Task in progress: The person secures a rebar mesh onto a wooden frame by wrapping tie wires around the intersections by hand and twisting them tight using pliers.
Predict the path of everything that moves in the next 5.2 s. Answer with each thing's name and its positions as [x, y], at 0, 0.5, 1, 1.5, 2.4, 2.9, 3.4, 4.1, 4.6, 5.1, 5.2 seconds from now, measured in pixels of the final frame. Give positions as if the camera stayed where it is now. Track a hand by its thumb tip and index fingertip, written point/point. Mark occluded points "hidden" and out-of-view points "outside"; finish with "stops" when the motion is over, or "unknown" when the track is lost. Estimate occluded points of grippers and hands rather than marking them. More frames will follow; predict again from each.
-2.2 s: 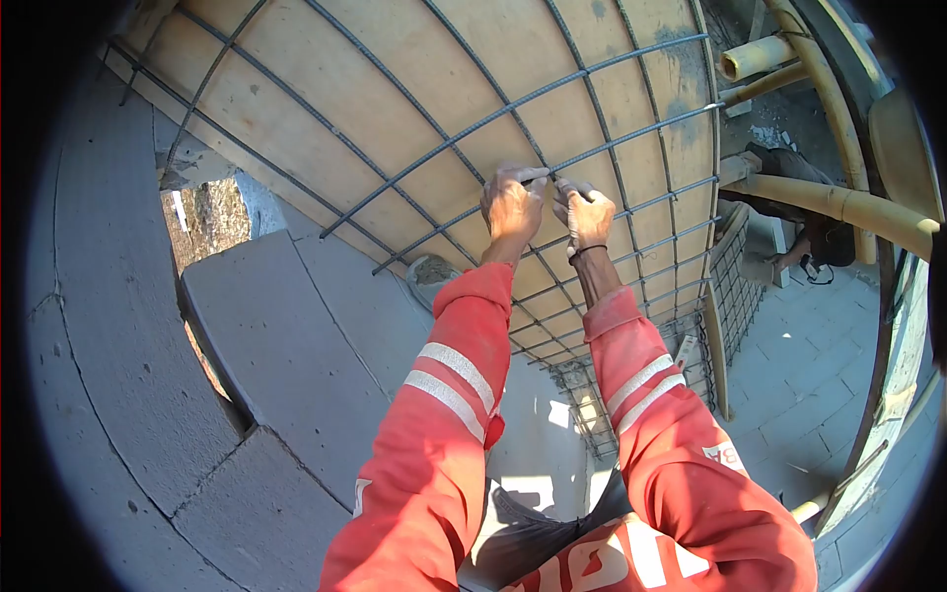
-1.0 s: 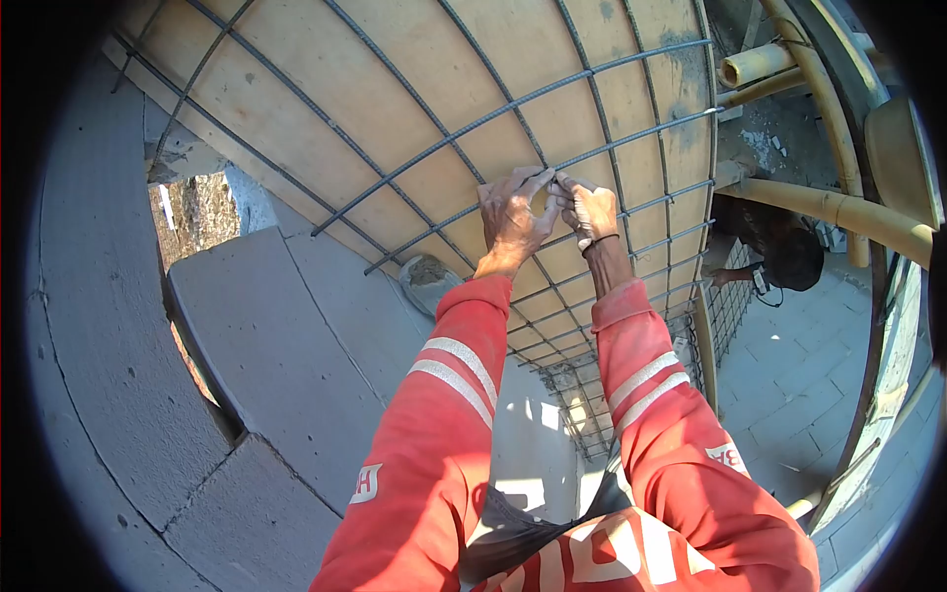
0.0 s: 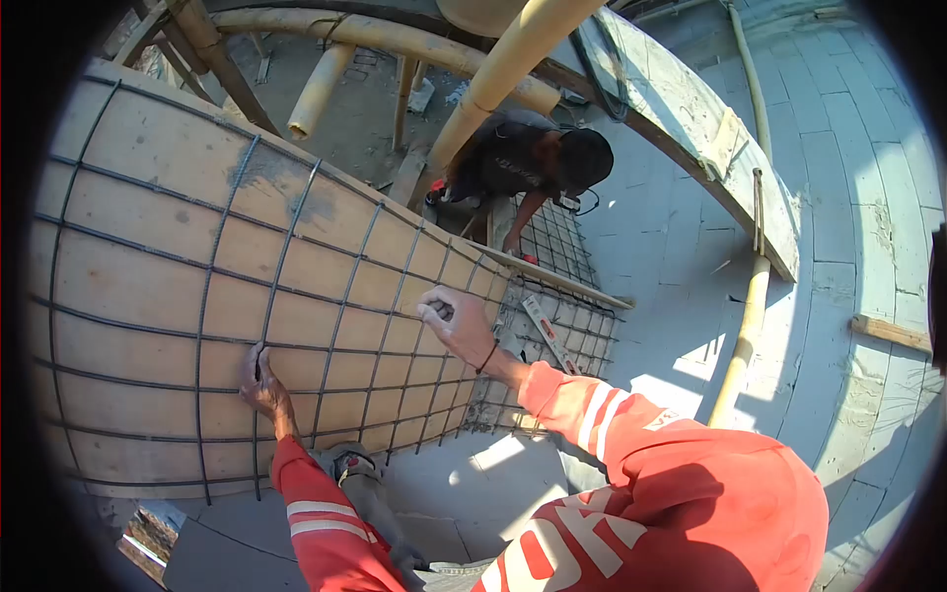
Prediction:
long steel pincer pliers: [759, 212] [758, 198] [699, 260] [323, 344] [283, 348] [284, 359] [293, 362] [307, 340] [301, 333] stops
right hand: [427, 303]/[428, 300] [749, 220]/[759, 214] [681, 273]/[679, 269] [359, 349]/[343, 330] [320, 343]/[307, 329] [326, 356]/[316, 354] [325, 372]/[323, 362] [353, 339]/[327, 334] [345, 327]/[330, 334] [339, 326]/[330, 336] [338, 326]/[330, 332]

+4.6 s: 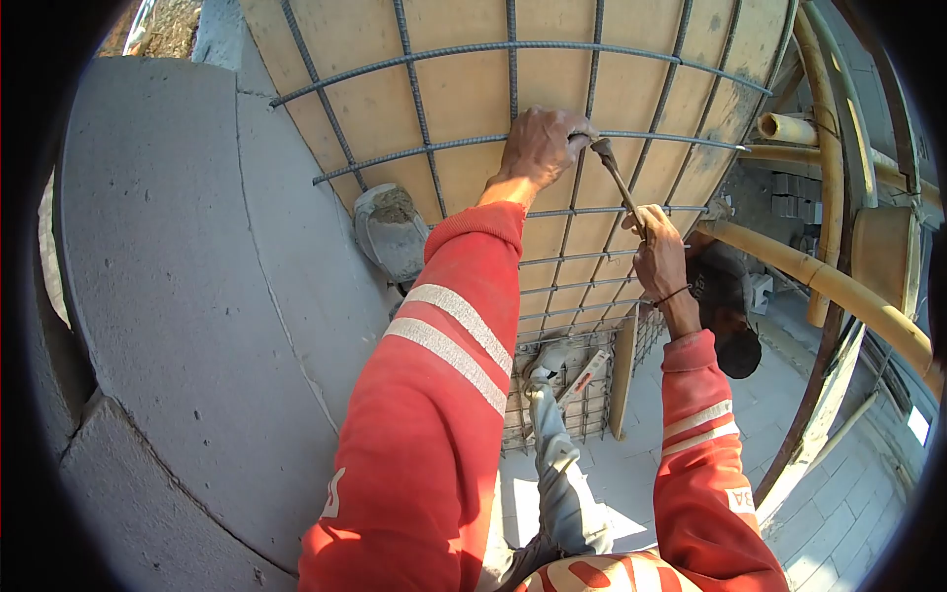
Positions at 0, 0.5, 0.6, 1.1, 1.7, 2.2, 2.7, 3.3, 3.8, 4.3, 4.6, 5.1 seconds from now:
long steel pincer pliers: [621, 185] [616, 186] [616, 186] [606, 199] [608, 187] [603, 198] [611, 189] [591, 201] [611, 194] [594, 199] [615, 186] [602, 200]
left hand: [586, 133]/[588, 127] [586, 132]/[590, 126] [586, 132]/[590, 126] [580, 129]/[589, 124] [567, 127]/[584, 123] [567, 127]/[585, 124] [567, 128]/[583, 124] [567, 135]/[583, 127] [566, 131]/[582, 128] stops
right hand: [646, 237]/[630, 220] [643, 229]/[632, 222] [644, 227]/[637, 221] [593, 242]/[618, 228] [614, 233]/[619, 218] [617, 233]/[601, 216] [625, 234]/[622, 232] [578, 236]/[588, 232] [621, 244]/[632, 239] [600, 250]/[593, 266] [623, 246]/[638, 240] [594, 244]/[580, 259]

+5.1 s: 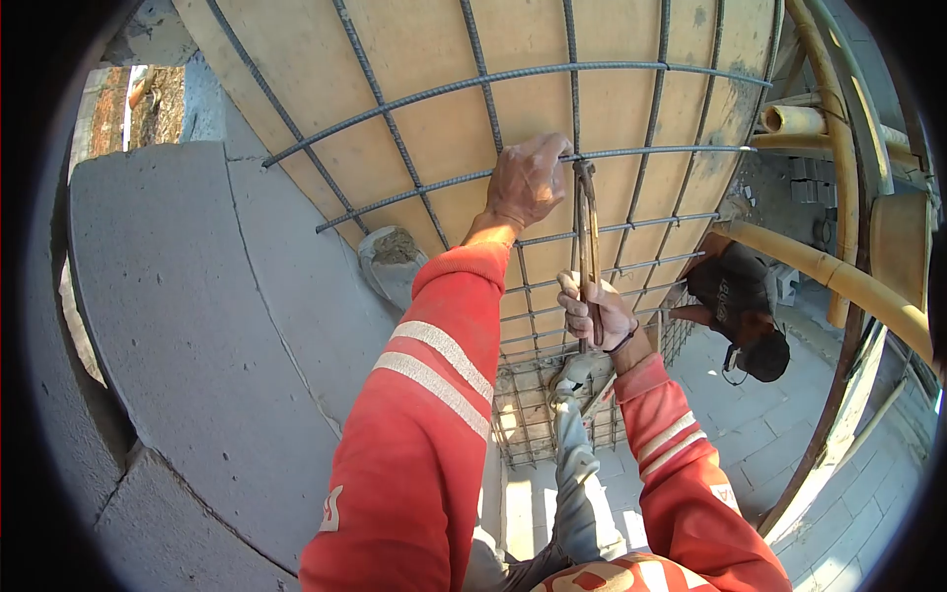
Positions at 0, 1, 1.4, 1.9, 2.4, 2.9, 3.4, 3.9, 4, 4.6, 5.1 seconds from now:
long steel pincer pliers: [589, 234] [611, 242] [604, 235] [598, 232] [599, 273] [685, 416] [815, 486] [802, 491] stops
thin tie wire: hidden hidden hidden hidden hidden hidden hidden hidden hidden [878, 434] outside
left hand: [550, 155]/[565, 146] [550, 159]/[565, 150] [551, 158]/[563, 150] [551, 155]/[562, 149] [554, 153]/[563, 148] [556, 159]/[544, 145] [691, 394]/[699, 351] [622, 564]/[629, 545] [621, 570]/[626, 554] [620, 587]/[624, 575] outside
right hand: [590, 274]/[578, 289] [619, 266]/[586, 265] [617, 271]/[585, 263] [596, 251]/[600, 278] [609, 291]/[574, 302] [678, 443]/[688, 427] [804, 489]/[809, 496] [843, 447]/[849, 444] [851, 421]/[859, 415] [878, 435]/[883, 433] outside

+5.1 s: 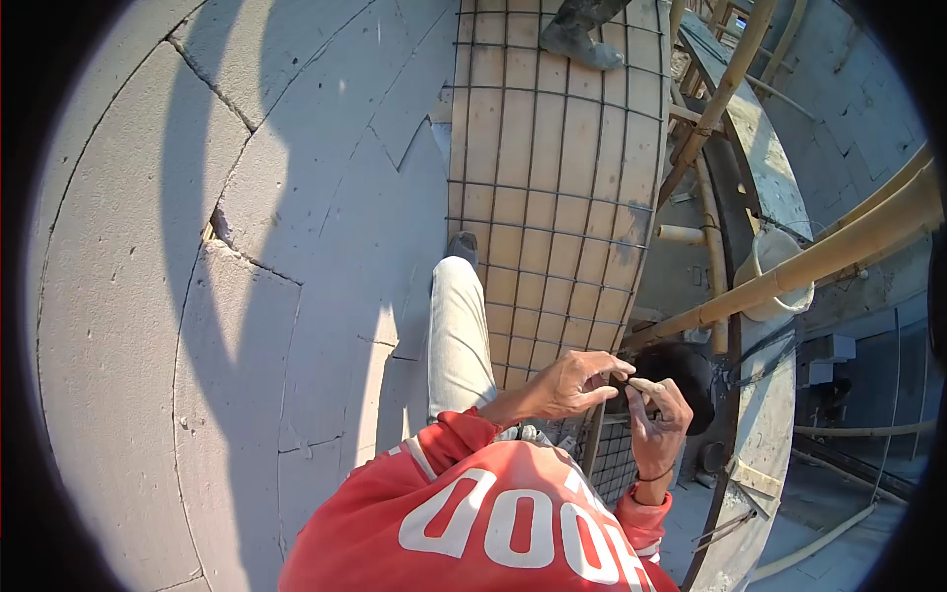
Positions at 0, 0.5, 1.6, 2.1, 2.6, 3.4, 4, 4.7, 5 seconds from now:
thin tie wire: [624, 382] [580, 374] [521, 339] [517, 355] [516, 317] [503, 339] [497, 340] [490, 349] [506, 348]
left hand: [612, 377]/[622, 363] [558, 356]/[565, 367] [447, 254]/[455, 262] [454, 251]/[457, 263] [452, 221]/[463, 226] [405, 246]/[421, 247] [407, 249]/[420, 250] [406, 259]/[419, 256] [434, 251]/[450, 252]
right hand: [637, 388]/[642, 379] [596, 377]/[585, 372] [587, 406]/[580, 404] [583, 419]/[579, 412] [583, 403]/[580, 396] [584, 400]/[582, 394] [577, 402]/[577, 397] [564, 419]/[561, 415] [564, 415]/[561, 411]

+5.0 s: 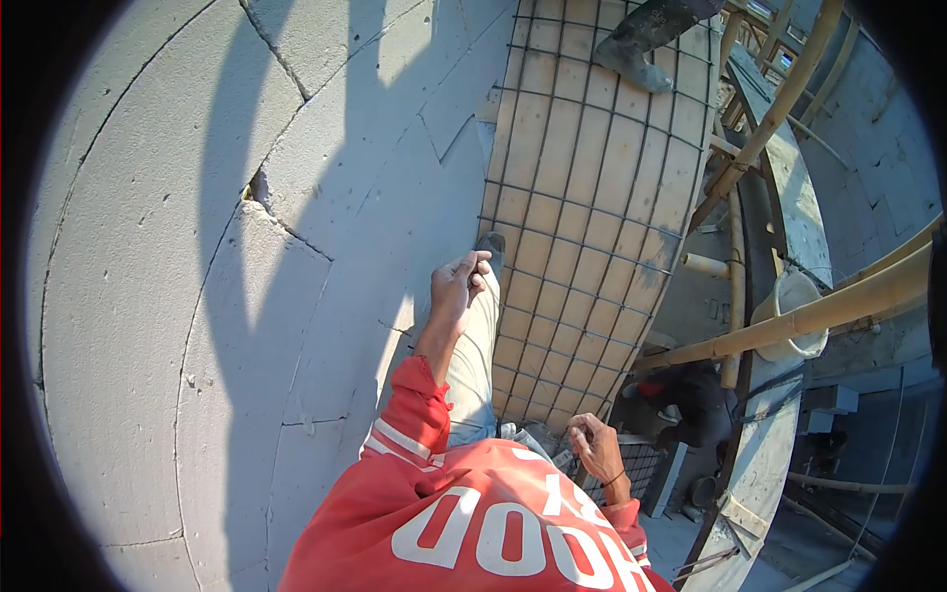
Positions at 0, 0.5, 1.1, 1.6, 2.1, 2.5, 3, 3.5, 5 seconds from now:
thin tie wire: [527, 352] [511, 352] [528, 357] [558, 358] [563, 375] [559, 374] [560, 375] [550, 383] [618, 439]
left hand: [471, 247]/[486, 251] [450, 251]/[465, 251] [493, 284]/[502, 285] [543, 316]/[548, 317] [557, 336]/[564, 344] [553, 335]/[559, 339] [552, 334]/[559, 341] [544, 335]/[549, 344] [468, 331]/[468, 327]
right hand: [573, 427]/[570, 423] [553, 417]/[552, 412] [562, 408]/[559, 397] [573, 387]/[572, 382] [571, 390]/[567, 384] [567, 391]/[564, 388] [567, 391]/[564, 387] [566, 401]/[564, 396] [626, 441]/[622, 436]

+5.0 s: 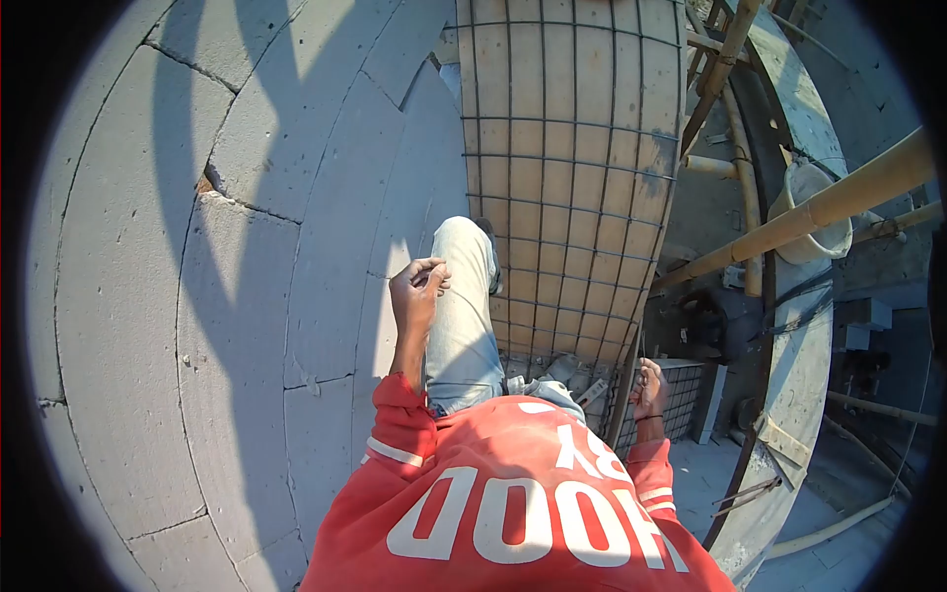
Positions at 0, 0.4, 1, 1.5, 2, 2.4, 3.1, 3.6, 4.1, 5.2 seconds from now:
thin tie wire: [636, 360] [552, 333] [569, 285] [622, 273] [618, 232] [594, 138] [576, 125] [578, 126] [580, 118] [574, 127]
left hand: [443, 261]/[444, 258] [534, 316]/[535, 316] [530, 268]/[530, 256] [523, 212]/[524, 206] [546, 132]/[545, 128] [551, 108]/[555, 103] [570, 115]/[571, 110] [577, 119]/[580, 118] [574, 118]/[581, 113] [574, 105]/[573, 109]
right hand: [645, 361]/[641, 356] [567, 347]/[561, 345] [582, 292]/[579, 290] [629, 275]/[626, 271] [621, 239]/[622, 236] [601, 148]/[601, 142] [582, 129]/[584, 128] [578, 131]/[581, 135] [581, 121]/[583, 121] [584, 125]/[577, 131]

